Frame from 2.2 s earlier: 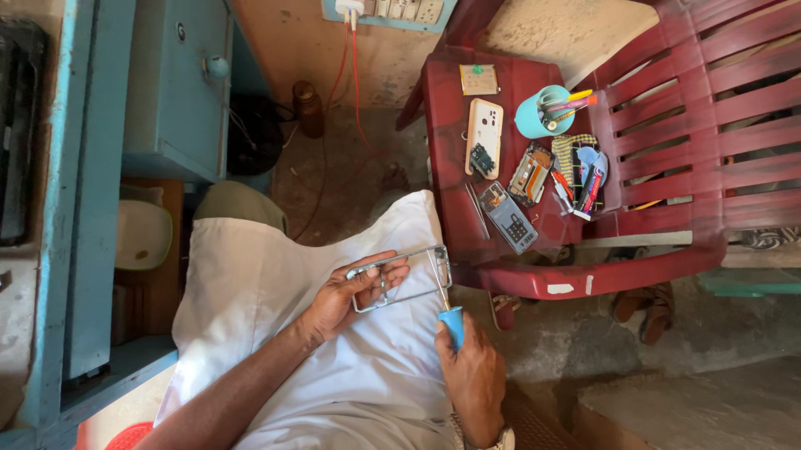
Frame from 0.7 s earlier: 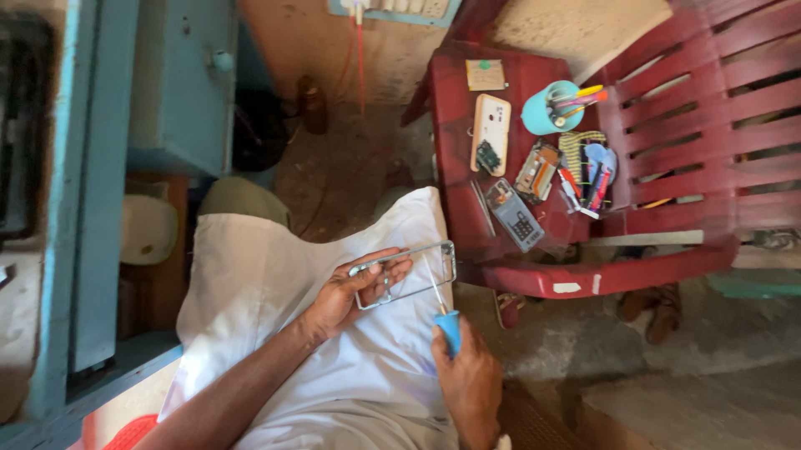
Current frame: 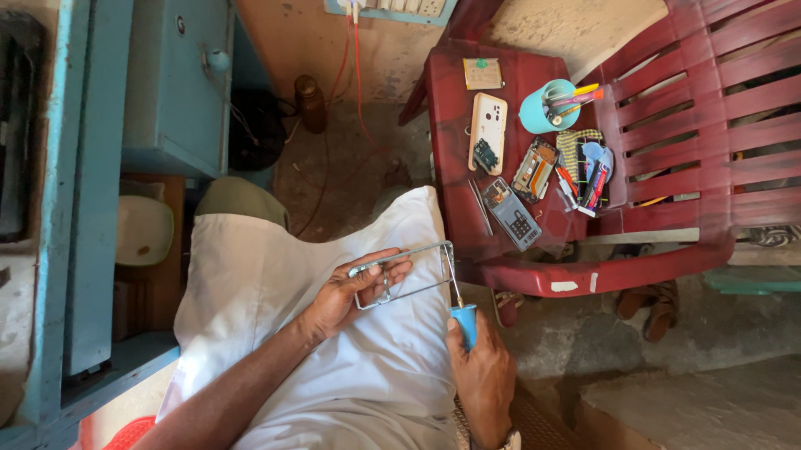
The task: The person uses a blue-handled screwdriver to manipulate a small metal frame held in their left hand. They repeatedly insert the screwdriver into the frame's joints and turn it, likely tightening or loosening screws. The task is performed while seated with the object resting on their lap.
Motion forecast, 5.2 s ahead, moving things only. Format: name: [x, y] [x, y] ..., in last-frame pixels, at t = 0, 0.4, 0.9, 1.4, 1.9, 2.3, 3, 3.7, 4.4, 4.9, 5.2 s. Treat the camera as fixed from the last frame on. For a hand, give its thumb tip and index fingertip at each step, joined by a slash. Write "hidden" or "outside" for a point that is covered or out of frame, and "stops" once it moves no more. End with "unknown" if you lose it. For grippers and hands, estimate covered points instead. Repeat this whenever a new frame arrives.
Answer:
blue-handled screwdriver: [463, 319] [461, 320] [464, 321] [460, 322] [450, 323] [446, 322] [441, 321] [435, 320] stops
right hand: [454, 322]/[471, 314] [451, 325]/[473, 311] [452, 326]/[475, 315] [450, 329]/[474, 314] [441, 332]/[464, 314] [436, 329]/[460, 311] [429, 327]/[452, 309] [423, 327]/[446, 307] stops

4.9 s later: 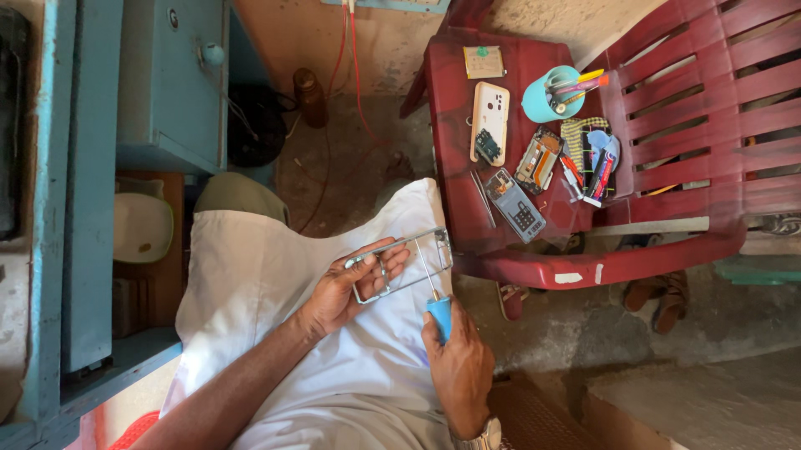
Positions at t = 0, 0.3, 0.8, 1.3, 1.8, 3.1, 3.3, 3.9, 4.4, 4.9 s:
metal phone frame: [400, 265] [400, 265] [400, 265] [401, 265] [416, 271] [423, 276] [418, 267] [410, 269] [409, 273] [405, 273]
blue-handled screwdriver: [439, 310] [437, 310] [438, 309] [434, 313] [453, 312] [479, 296] [471, 292] [467, 296] [481, 317] [469, 321]
left hand: [371, 255]/[392, 240] [370, 255]/[392, 240] [370, 254]/[391, 239] [372, 252]/[395, 238] [403, 273]/[398, 236] [414, 270]/[411, 263] [404, 261]/[410, 252] [379, 267]/[405, 245] [380, 265]/[403, 251] [376, 265]/[398, 249]
right hand: [429, 316]/[453, 297] [427, 317]/[451, 296] [425, 316]/[450, 295] [424, 321]/[447, 296] [442, 321]/[457, 301] [478, 290]/[472, 280] [473, 288]/[460, 271] [487, 291]/[458, 269] [474, 319]/[473, 321] [462, 324]/[469, 322]

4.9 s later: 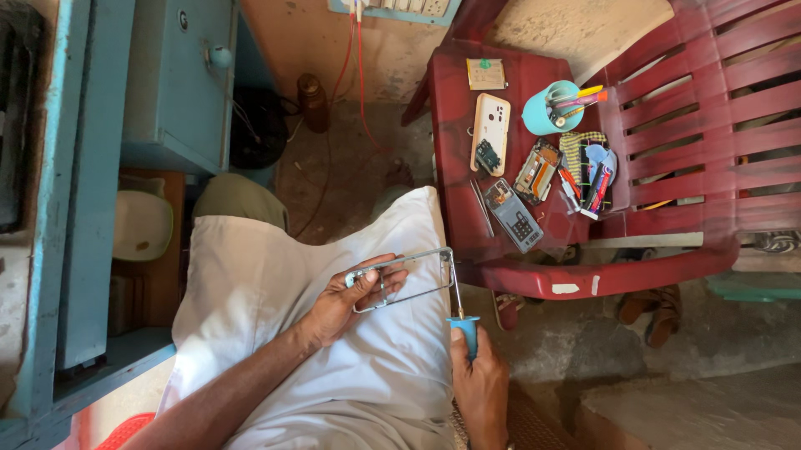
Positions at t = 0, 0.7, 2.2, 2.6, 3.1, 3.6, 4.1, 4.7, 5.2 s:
metal phone frame: [402, 280] [401, 280] [401, 281] [400, 280] [399, 278] [401, 276] [401, 276] [405, 274] [417, 265]
blue-handled screwdriver: [464, 330] [462, 328] [454, 329] [449, 328] [442, 327] [432, 328] [434, 327] [429, 329] [451, 314]
left hand: [374, 271]/[395, 255] [376, 276]/[399, 261] [375, 274]/[398, 260] [375, 274]/[396, 258] [372, 270]/[394, 254] [373, 267]/[395, 251] [371, 265]/[393, 252] [363, 255]/[395, 248] [384, 246]/[406, 237]
right hand: [457, 332]/[464, 331] [455, 332]/[467, 323] [442, 333]/[464, 322] [438, 334]/[459, 323] [431, 332]/[454, 319] [422, 334]/[445, 319] [423, 333]/[448, 318] [418, 338]/[442, 316] [440, 317]/[463, 299]

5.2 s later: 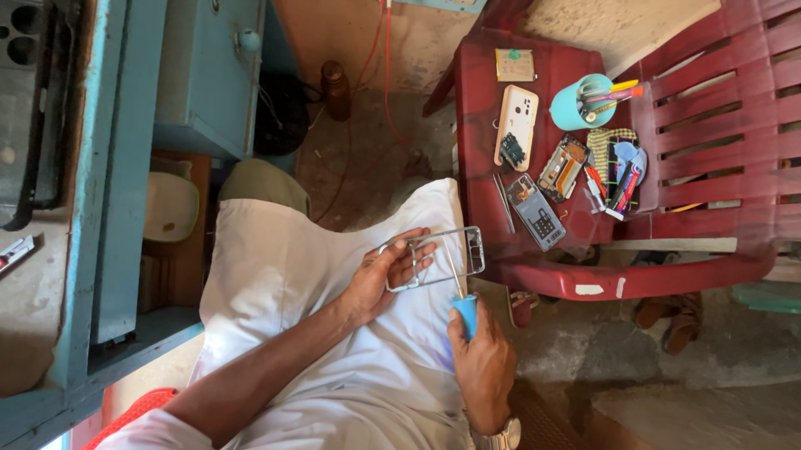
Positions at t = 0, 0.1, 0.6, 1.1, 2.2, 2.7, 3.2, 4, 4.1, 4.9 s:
blue-handled screwdriver: [466, 309] [467, 306] [465, 306] [468, 307] [471, 310] [474, 312] [470, 310] [465, 311] [469, 310] [486, 307]
right hand: [454, 311]/[478, 294] [455, 310]/[478, 294] [455, 307]/[478, 295] [457, 312]/[481, 297] [460, 314]/[483, 302] [463, 317]/[487, 303] [460, 314]/[484, 299] [454, 314]/[480, 299] [459, 313]/[483, 300] [475, 309]/[500, 297]

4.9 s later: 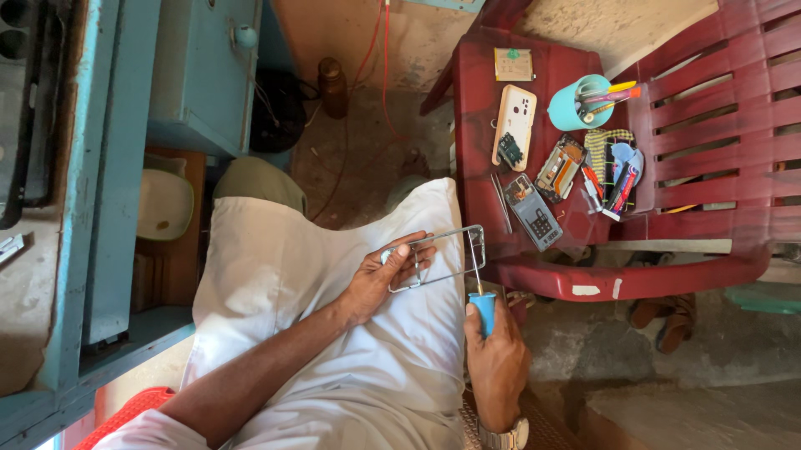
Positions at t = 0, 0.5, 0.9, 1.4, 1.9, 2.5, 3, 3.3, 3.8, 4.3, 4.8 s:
blue-handled screwdriver: [482, 306] [480, 307] [480, 306] [466, 308] [462, 308] [461, 309] [446, 311] stops
right hand: [471, 308]/[496, 297] [470, 308]/[493, 296] [468, 309]/[493, 297] [456, 312]/[480, 296] [451, 313]/[476, 298] [450, 312]/[475, 298] [436, 316]/[460, 298] stops

